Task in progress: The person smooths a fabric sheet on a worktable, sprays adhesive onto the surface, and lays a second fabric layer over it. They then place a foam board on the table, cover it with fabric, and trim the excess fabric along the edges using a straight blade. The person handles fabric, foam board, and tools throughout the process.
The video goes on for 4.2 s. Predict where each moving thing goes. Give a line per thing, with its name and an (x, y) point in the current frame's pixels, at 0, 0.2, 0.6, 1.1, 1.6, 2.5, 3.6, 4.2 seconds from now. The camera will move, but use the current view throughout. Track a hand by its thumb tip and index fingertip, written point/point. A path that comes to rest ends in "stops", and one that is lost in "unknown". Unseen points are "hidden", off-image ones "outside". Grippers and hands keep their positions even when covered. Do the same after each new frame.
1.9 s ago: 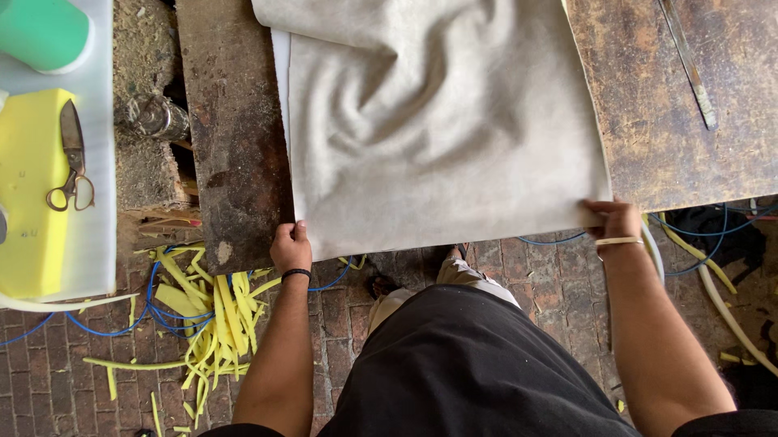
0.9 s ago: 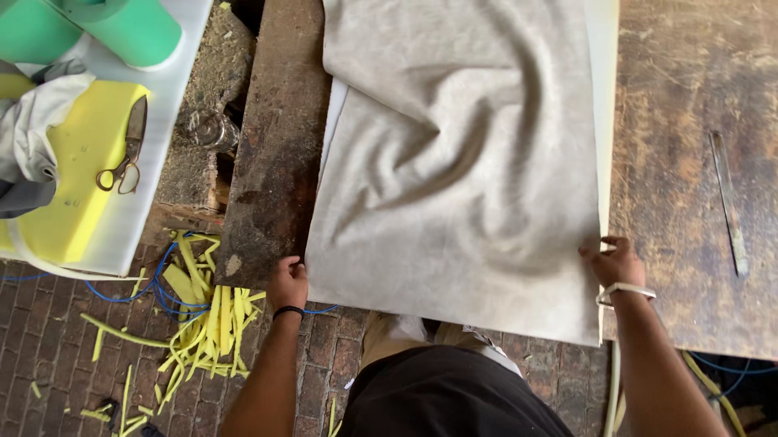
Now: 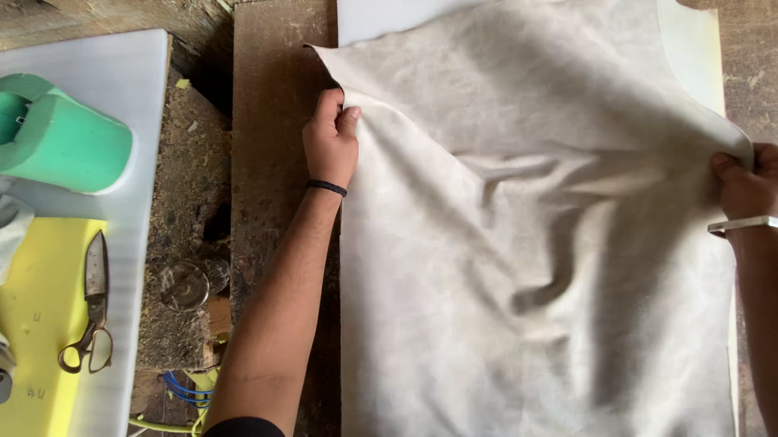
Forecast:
grey leather-like fabric sheet: (529, 218) (524, 211) (528, 219) (526, 267) (541, 296) (535, 320) (534, 282) (519, 261)
left hand: (356, 111)/(347, 105) (342, 125)/(335, 120) (347, 140)/(328, 130) (357, 380)/(345, 390) (352, 375)/(342, 374) (347, 415)/(337, 415) (330, 369)/(322, 364) (351, 222)/(343, 222)
right hand: (718, 155)/(730, 149) (711, 152)/(727, 146) (706, 160)/(720, 160) (699, 360)/(699, 360) (720, 363)/(723, 372) (729, 431)/(726, 429) (721, 416)/(743, 407) (683, 244)/(699, 239)

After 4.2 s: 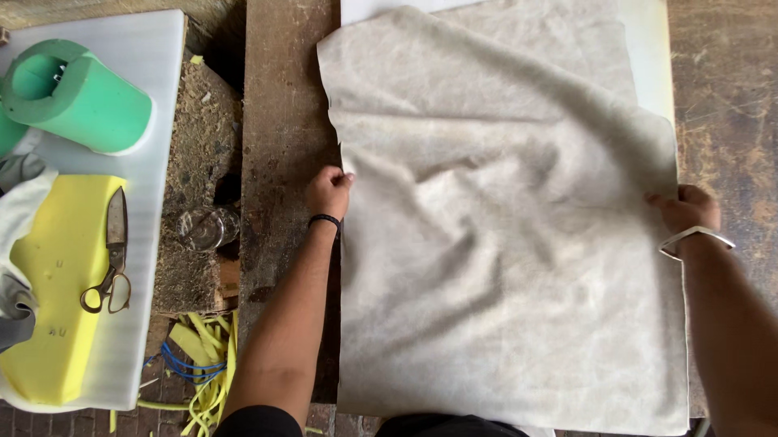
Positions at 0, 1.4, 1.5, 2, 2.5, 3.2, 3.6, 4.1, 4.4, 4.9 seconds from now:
grey leather-like fabric sheet: (504, 212) (489, 180) (495, 183) (480, 180) (504, 180) (472, 152) (477, 135) (486, 114) (491, 107) (491, 91)
left hand: (354, 176)/(347, 177) (585, 252)/(569, 200) (625, 272)/(620, 215) (573, 332)/(582, 287) (426, 181)/(404, 145) (343, 78)/(306, 74) (327, 55)/(318, 63) (338, 52)/(329, 59) (328, 27)/(315, 18) (327, 8)/(305, 2)
right hand: (648, 197)/(662, 194) (693, 271)/(691, 284) (709, 321)/(700, 329) (643, 336)/(659, 325) (473, 222)/(487, 184) (576, 53)/(617, 16) (598, 7)/(610, 5) outside outside outside

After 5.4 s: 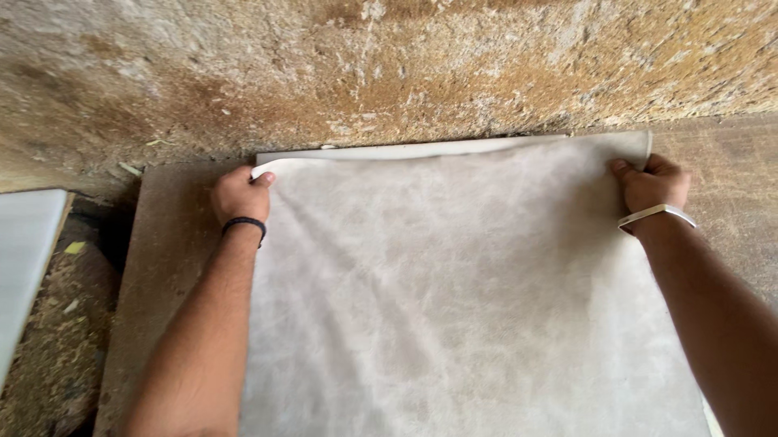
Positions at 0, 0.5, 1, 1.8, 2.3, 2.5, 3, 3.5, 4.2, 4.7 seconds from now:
grey leather-like fabric sheet: (456, 297) (449, 300) (466, 298) (432, 293) (441, 314) (440, 305) (443, 317) (446, 334) (437, 297) (414, 294)
left hand: (273, 174)/(260, 176) (366, 227)/(353, 200) (318, 241)/(288, 202) (378, 263)/(351, 217) (383, 279)/(345, 243) (400, 356)/(365, 307) outside/(385, 401) outside outside outside
right hand: (618, 164)/(621, 168) (605, 168)/(613, 168) (606, 169)/(618, 171) (548, 198)/(585, 155) (563, 252)/(614, 213) (550, 355)/(589, 307) outside outside outside outside

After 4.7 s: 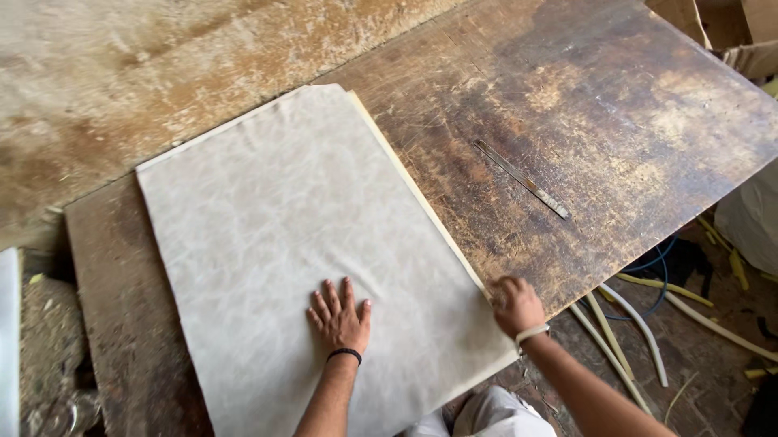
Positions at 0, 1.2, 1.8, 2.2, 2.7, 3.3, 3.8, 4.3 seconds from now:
grey leather-like fabric sheet: (310, 261) (274, 290) stops
long straight metal blade: (523, 178) (369, 150) (359, 145) (364, 153) (388, 180) (444, 265) (478, 303) (545, 399)
left hand: (367, 305)/(344, 281) (343, 145)/(330, 129) (346, 137)/(333, 121) (348, 138)/(335, 122) (386, 200)/(369, 177) (419, 246)/(399, 222) (491, 336)/(466, 304) (490, 334)/(467, 303)
right hand: (492, 299)/(492, 285) (387, 173)/(385, 160) (374, 163)/(371, 152) (384, 179)/(379, 166) (414, 220)/(409, 202) (484, 315)/(475, 293) (527, 372)/(517, 349) outside/(580, 433)

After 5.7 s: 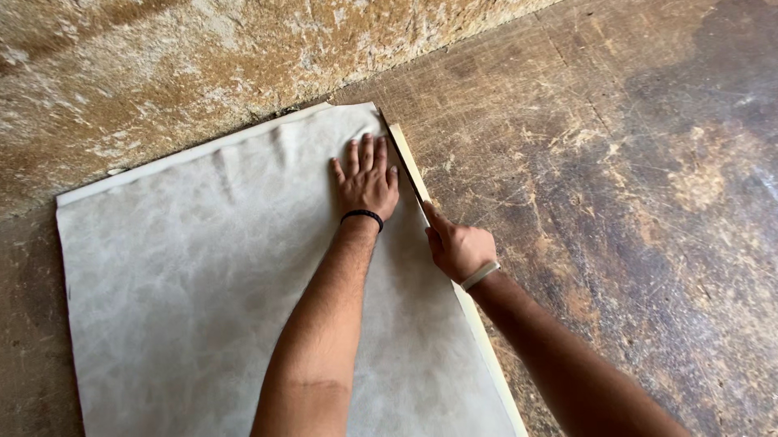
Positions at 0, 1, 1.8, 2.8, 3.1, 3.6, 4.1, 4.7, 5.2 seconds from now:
long straight metal blade: (404, 164) (490, 365) outside (595, 408) outside (581, 428) outside outside outside
left hand: (394, 167)/(378, 137) (423, 282)/(396, 242) outside outside outside outside outside outside outside
right hand: (428, 230)/(425, 201) outside/(522, 421) outside outside outside outside outside outside outside

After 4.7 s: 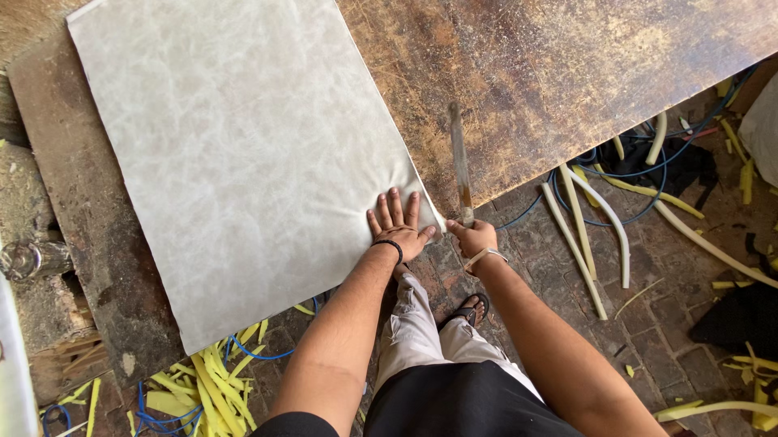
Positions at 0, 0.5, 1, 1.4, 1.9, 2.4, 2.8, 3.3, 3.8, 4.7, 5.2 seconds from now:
grey leather-like fabric sheet: (249, 146) (249, 146) (249, 146) (249, 146) (309, 153) (310, 171) (331, 136) (338, 155) (318, 165) (299, 180) (299, 180)
white foam sheet: outside outside outside outside outside outside (430, 142) outside (464, 12) (437, 30) (437, 30)
long straight metal blade: (461, 164) (541, 147) (509, 87) (415, 82) (387, 66) hidden hidden hidden (352, 211) (473, 39) outside
left hand: (433, 230)/(415, 192) (439, 237)/(412, 192) (390, 225)/(374, 194) (397, 228)/(380, 201) (371, 278)/(356, 307) (325, 306)/(327, 299) (229, 301)/(242, 295) (190, 280)/(203, 278) (267, 203)/(231, 191) (414, 59)/(394, 33) outside
right hand: (447, 222)/(452, 229) (511, 210)/(517, 222) (489, 152)/(479, 152) (442, 133)/(438, 131) (404, 124)/(417, 129) (392, 82)/(391, 95) outside (474, 175)/(479, 177) (391, 238)/(398, 238) (491, 96)/(491, 87) (437, 16)/(438, 1)

